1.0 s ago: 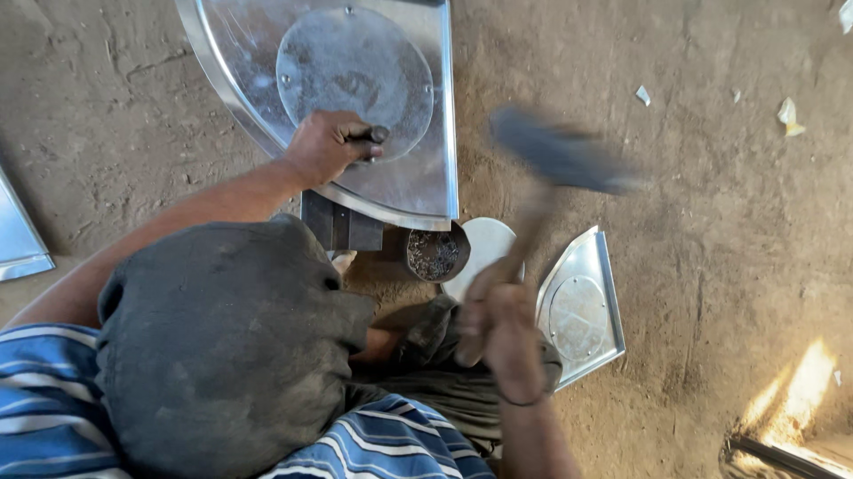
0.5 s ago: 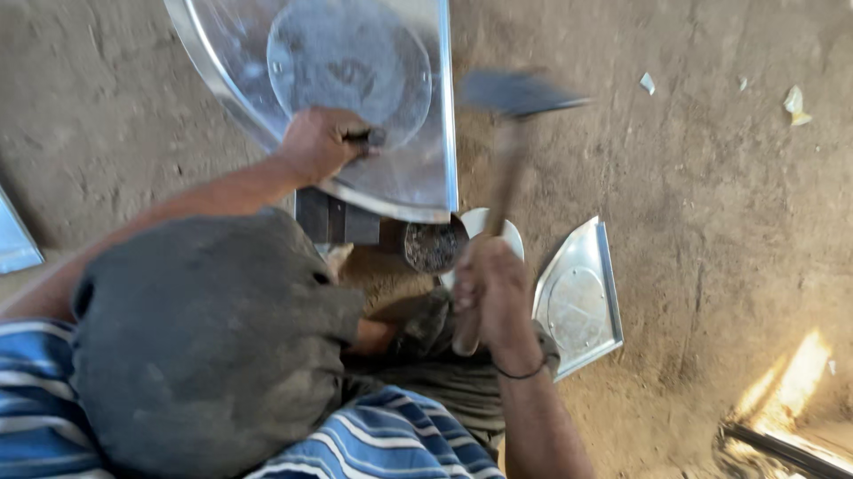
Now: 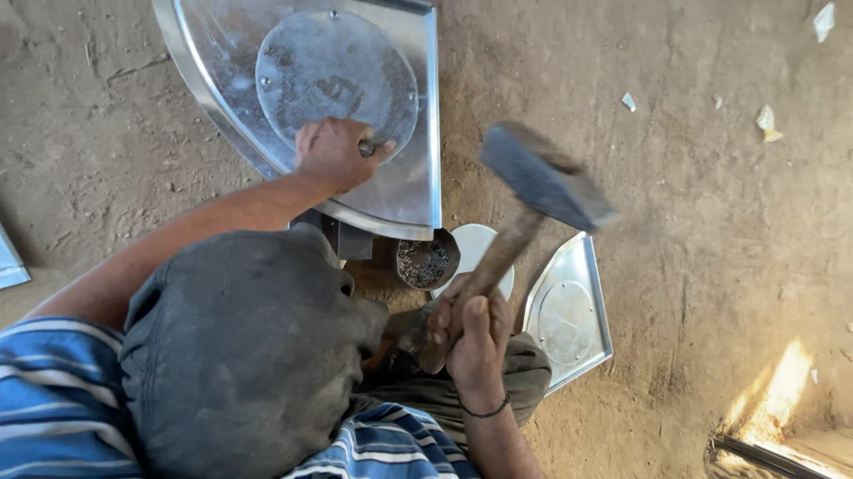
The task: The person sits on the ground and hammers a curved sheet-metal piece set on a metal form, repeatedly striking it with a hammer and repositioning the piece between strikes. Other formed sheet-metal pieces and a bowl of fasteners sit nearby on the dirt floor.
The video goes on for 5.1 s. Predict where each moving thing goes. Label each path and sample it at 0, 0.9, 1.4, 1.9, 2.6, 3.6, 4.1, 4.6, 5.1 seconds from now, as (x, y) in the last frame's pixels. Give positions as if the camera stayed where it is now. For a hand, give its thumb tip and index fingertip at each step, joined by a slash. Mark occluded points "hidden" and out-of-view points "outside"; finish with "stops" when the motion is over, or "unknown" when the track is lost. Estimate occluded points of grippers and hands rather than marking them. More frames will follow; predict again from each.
wooden-handled hammer: (517, 233) (384, 220) (406, 186) (416, 185) (393, 200) (416, 250) (386, 310) (403, 306) (396, 198)
large quarter-circle sheet-metal tray with riveted disc: (333, 90) (333, 90) (336, 96) (336, 96) (333, 93) (332, 93) (341, 98) (349, 102) (323, 90)
small steel punch: (367, 148) (342, 119) hidden hidden hidden hidden hidden hidden hidden
left hand: (394, 150)/(365, 158) (354, 92)/(353, 121) (333, 131)/(323, 103) (333, 133)/(319, 108) (333, 132)/(326, 100) (336, 127)/(313, 113) unknown
right hand: (481, 303)/(450, 292) (384, 273)/(373, 279) (423, 230)/(415, 255) (407, 237)/(403, 259) (395, 244)/(393, 266) (408, 285)/(411, 304) (387, 344)/(400, 333) (399, 360)/(414, 350) (394, 236)/(391, 242)

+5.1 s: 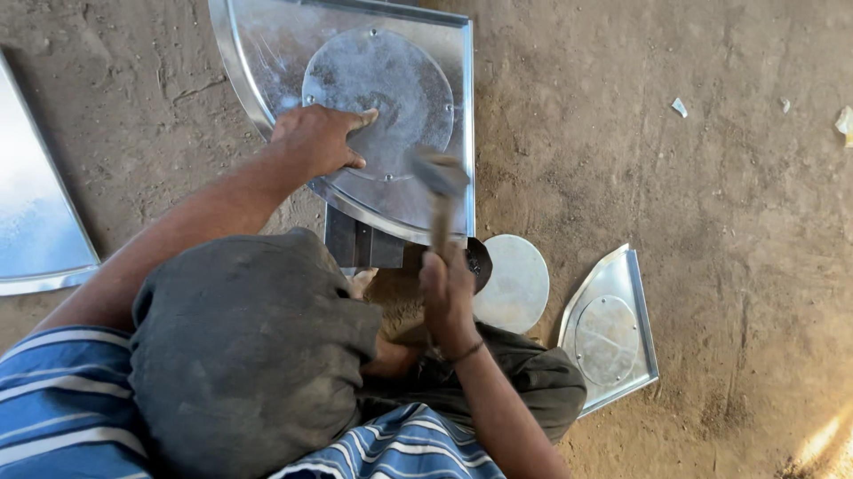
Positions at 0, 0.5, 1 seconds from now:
wooden-handled hammer: (441, 213) (435, 187) (421, 210)
right hand: (438, 251)/(434, 257) (435, 238)/(433, 252) (417, 247)/(431, 255)

